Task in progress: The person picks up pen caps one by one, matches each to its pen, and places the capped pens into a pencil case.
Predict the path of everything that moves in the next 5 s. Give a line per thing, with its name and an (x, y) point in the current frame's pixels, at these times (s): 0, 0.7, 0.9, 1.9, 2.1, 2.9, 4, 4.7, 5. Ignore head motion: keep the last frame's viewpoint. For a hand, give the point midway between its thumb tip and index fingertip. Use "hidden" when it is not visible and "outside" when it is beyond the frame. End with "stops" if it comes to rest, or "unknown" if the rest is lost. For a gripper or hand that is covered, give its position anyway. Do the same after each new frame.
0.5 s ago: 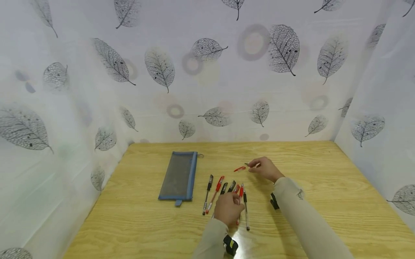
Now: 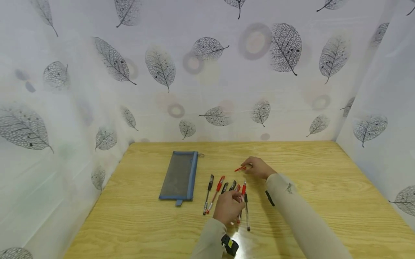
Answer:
red pen cap: (241, 168) (243, 172) (243, 172) (250, 173) (249, 174) (247, 176) (242, 178) (241, 181) (241, 182)
red gel pen: (242, 202) (240, 202) (239, 201) (235, 196) (235, 196) (235, 198) stops
left hand: (244, 200) (242, 199) (241, 199) (237, 194) (237, 194) stops
right hand: (243, 169) (244, 174) (245, 174) (252, 171) (252, 170) (249, 169) (242, 172) (241, 175) (240, 176)

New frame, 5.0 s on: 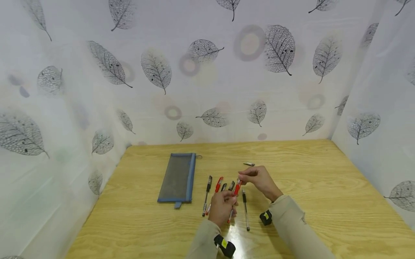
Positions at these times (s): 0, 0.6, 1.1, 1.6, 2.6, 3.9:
red pen cap: (239, 182) (239, 185) (240, 186) stops
left hand: (237, 198) (238, 199) (238, 200) (238, 202) (235, 202) (247, 207)
right hand: (239, 176) (239, 179) (240, 179) (238, 182) (238, 187) (259, 166)

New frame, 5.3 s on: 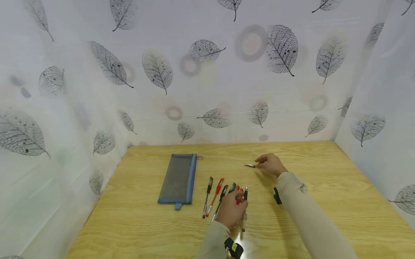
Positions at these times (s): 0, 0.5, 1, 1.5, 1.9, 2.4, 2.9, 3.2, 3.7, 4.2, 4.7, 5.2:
black pen cap: (250, 165) (249, 166) (251, 168) (254, 174) (256, 177) (258, 182) (257, 184) (256, 186) (253, 189) (251, 192) (251, 192) (252, 186)
right hand: (256, 164) (251, 167) (253, 169) (255, 171) (259, 174) (263, 178) (261, 178) (257, 179) (253, 183) (251, 187) (251, 187) (250, 182)

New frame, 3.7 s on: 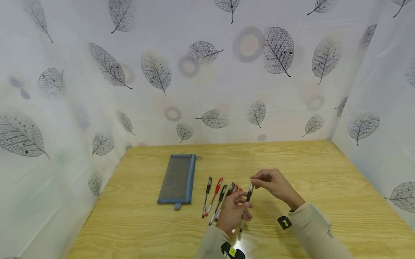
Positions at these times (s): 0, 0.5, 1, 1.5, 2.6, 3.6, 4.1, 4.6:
black gel pen: (246, 208) (246, 211) (246, 211) (248, 205) (250, 200) stops
left hand: (250, 199) (249, 203) (250, 202) (251, 197) (253, 202) (254, 199) (254, 197) (231, 179)

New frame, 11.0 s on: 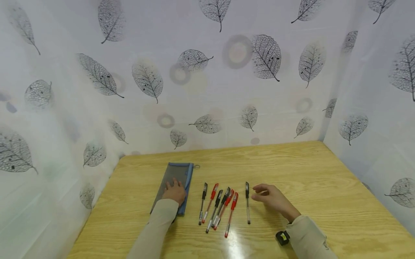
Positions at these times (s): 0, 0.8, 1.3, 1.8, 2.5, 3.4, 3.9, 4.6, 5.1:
black pen cap: (247, 186) (247, 186) (247, 186) (247, 186) (247, 186) (244, 183) (243, 183) (247, 177) (248, 174)
black gel pen: (248, 203) (248, 203) (248, 203) (248, 203) (248, 203) (251, 198) (249, 197) (249, 195) (247, 192)
left hand: (180, 187) (177, 182) (174, 179) stops
right hand: (252, 193) (251, 191) (248, 195) (247, 199) (247, 200) (247, 192) (245, 192) (246, 190) (245, 187)

